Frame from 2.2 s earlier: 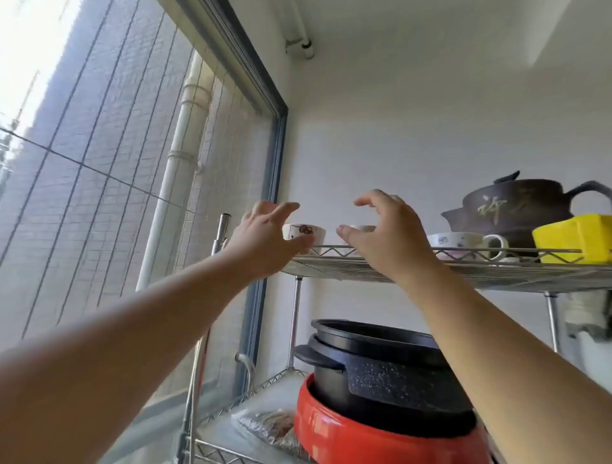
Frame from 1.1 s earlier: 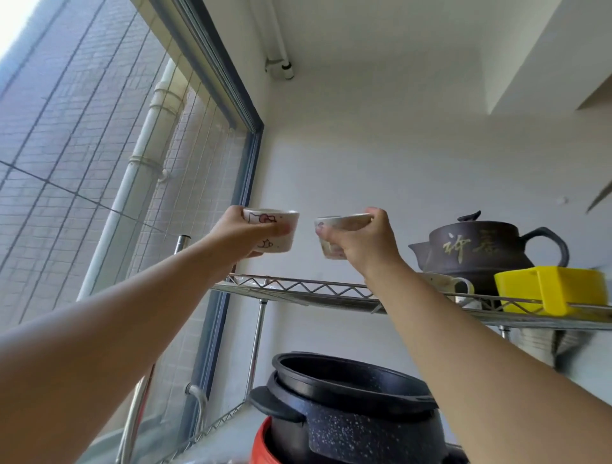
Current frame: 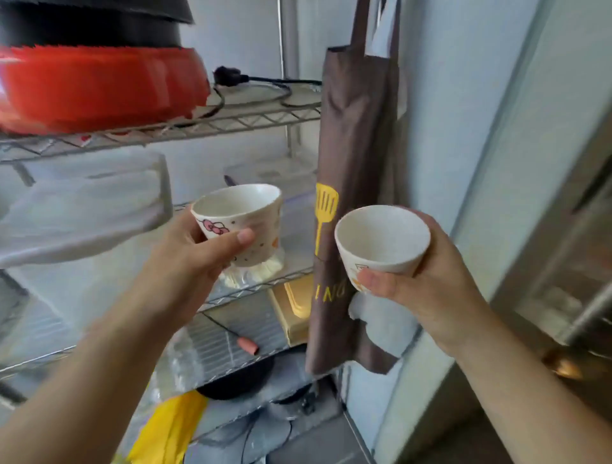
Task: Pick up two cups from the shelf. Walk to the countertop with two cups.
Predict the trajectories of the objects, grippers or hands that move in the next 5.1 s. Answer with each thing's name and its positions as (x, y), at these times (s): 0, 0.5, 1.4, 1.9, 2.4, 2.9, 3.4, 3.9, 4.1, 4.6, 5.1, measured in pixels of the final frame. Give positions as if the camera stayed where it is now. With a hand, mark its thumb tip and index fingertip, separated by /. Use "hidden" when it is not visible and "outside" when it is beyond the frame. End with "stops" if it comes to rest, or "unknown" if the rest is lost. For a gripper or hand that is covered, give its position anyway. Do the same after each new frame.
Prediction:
white cup with pink bow print: (240, 222) (515, 361) outside outside outside outside outside hidden hidden hidden hidden
white cup with faint print: (382, 247) outside outside outside outside outside hidden hidden hidden hidden hidden
left hand: (252, 237)/(257, 202) (553, 402)/(530, 337) outside outside outside outside outside unknown
right hand: (358, 284)/(379, 216) outside outside outside outside outside unknown

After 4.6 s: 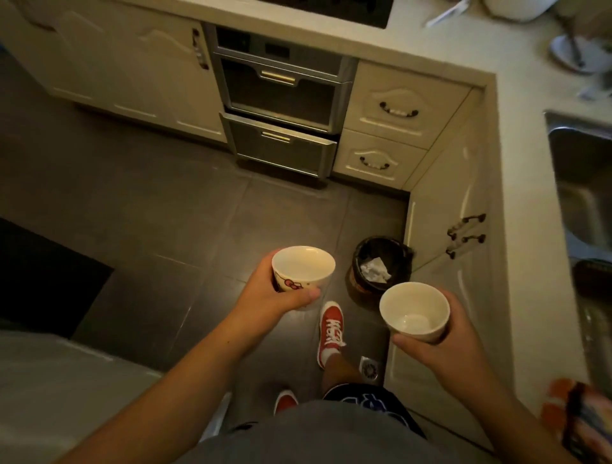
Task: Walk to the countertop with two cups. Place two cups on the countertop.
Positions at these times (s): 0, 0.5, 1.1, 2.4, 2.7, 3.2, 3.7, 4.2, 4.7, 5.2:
white cup with pink bow print: (303, 272) (246, 166) (80, 124) outside outside outside outside outside outside outside
white cup with faint print: (414, 313) (328, 143) (149, 73) outside outside outside outside outside outside outside
left hand: (316, 297)/(299, 255) (264, 173)/(238, 156) (99, 126)/(69, 117) outside outside outside outside outside outside outside
right hand: (389, 342)/(420, 288) (321, 170)/(327, 127) (155, 98)/(142, 60) outside outside outside outside outside outside outside

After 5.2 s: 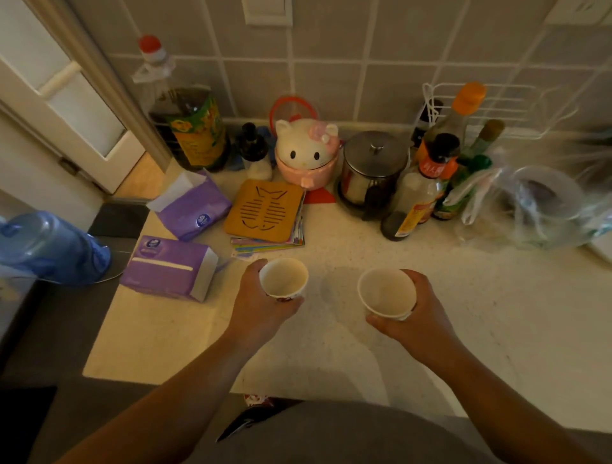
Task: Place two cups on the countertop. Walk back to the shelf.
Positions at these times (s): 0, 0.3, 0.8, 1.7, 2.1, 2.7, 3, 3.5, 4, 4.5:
white cup with pink bow print: (284, 279) (293, 270) (299, 265) (297, 263) (297, 263) (297, 263) (297, 263) hidden hidden hidden
white cup with faint print: (386, 294) (392, 290) (391, 285) (374, 266) (375, 267) (373, 268) (373, 268) hidden hidden hidden
left hand: (304, 297)/(270, 260) (312, 290)/(284, 251) (319, 286)/(291, 243) (295, 315)/(260, 274) (293, 314)/(261, 272) (315, 420)/(321, 405) outside outside outside outside
right hand: (364, 320)/(395, 269) (368, 316)/(402, 268) (369, 310)/(401, 265) (355, 288)/(385, 247) (354, 292)/(395, 249) (391, 461)/(397, 452) outside outside outside outside

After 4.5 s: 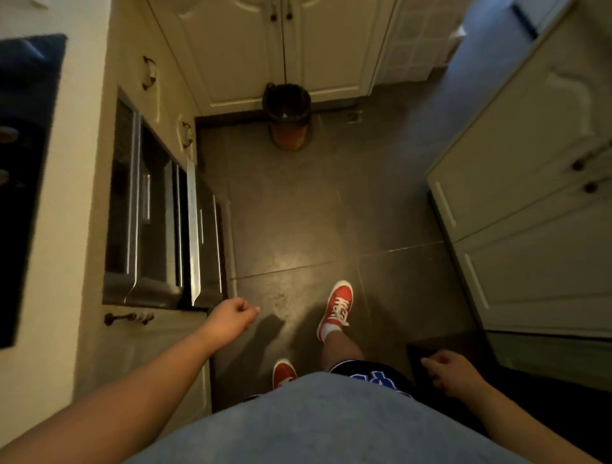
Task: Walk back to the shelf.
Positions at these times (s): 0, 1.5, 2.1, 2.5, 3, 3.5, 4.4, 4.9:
left hand: (257, 310)/(252, 321) (339, 63)/(338, 68) (358, 23)/(353, 28) outside outside outside outside outside
right hand: (420, 364)/(425, 370) (432, 133)/(434, 133) (454, 38)/(454, 47) (488, 27)/(488, 31) (520, 46)/(518, 52) outside outside outside

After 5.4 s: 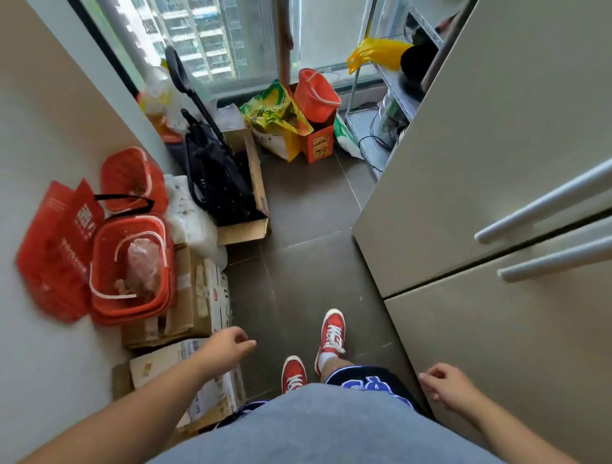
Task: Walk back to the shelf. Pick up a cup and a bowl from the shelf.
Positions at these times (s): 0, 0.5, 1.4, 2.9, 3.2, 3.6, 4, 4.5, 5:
left hand: (257, 340)/(251, 344) (254, 257)/(249, 263) (289, 62)/(288, 67) outside unknown
right hand: (422, 382)/(430, 390) (385, 256)/(393, 260) (362, 96)/(363, 96) outside unknown

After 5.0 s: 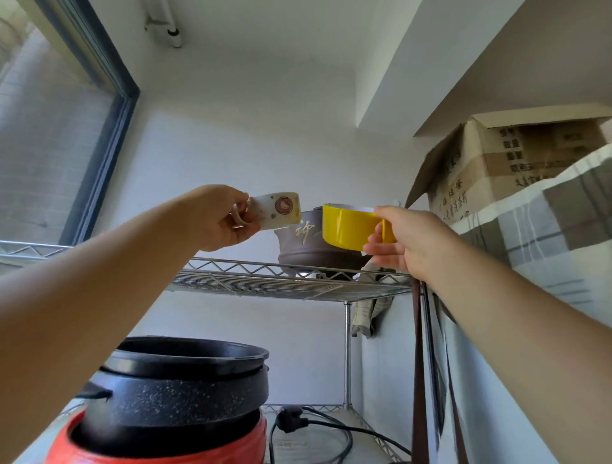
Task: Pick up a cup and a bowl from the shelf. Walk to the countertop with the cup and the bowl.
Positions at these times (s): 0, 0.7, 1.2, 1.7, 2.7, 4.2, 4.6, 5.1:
white patterned cup with handle: (274, 210) (334, 455) outside hidden hidden hidden hidden hidden
yellow bowl with handle: (352, 227) outside hidden hidden hidden hidden hidden hidden
left hand: (249, 200)/(251, 206) (291, 397)/(289, 435) outside unknown
right hand: (372, 209)/(373, 229) outside unknown

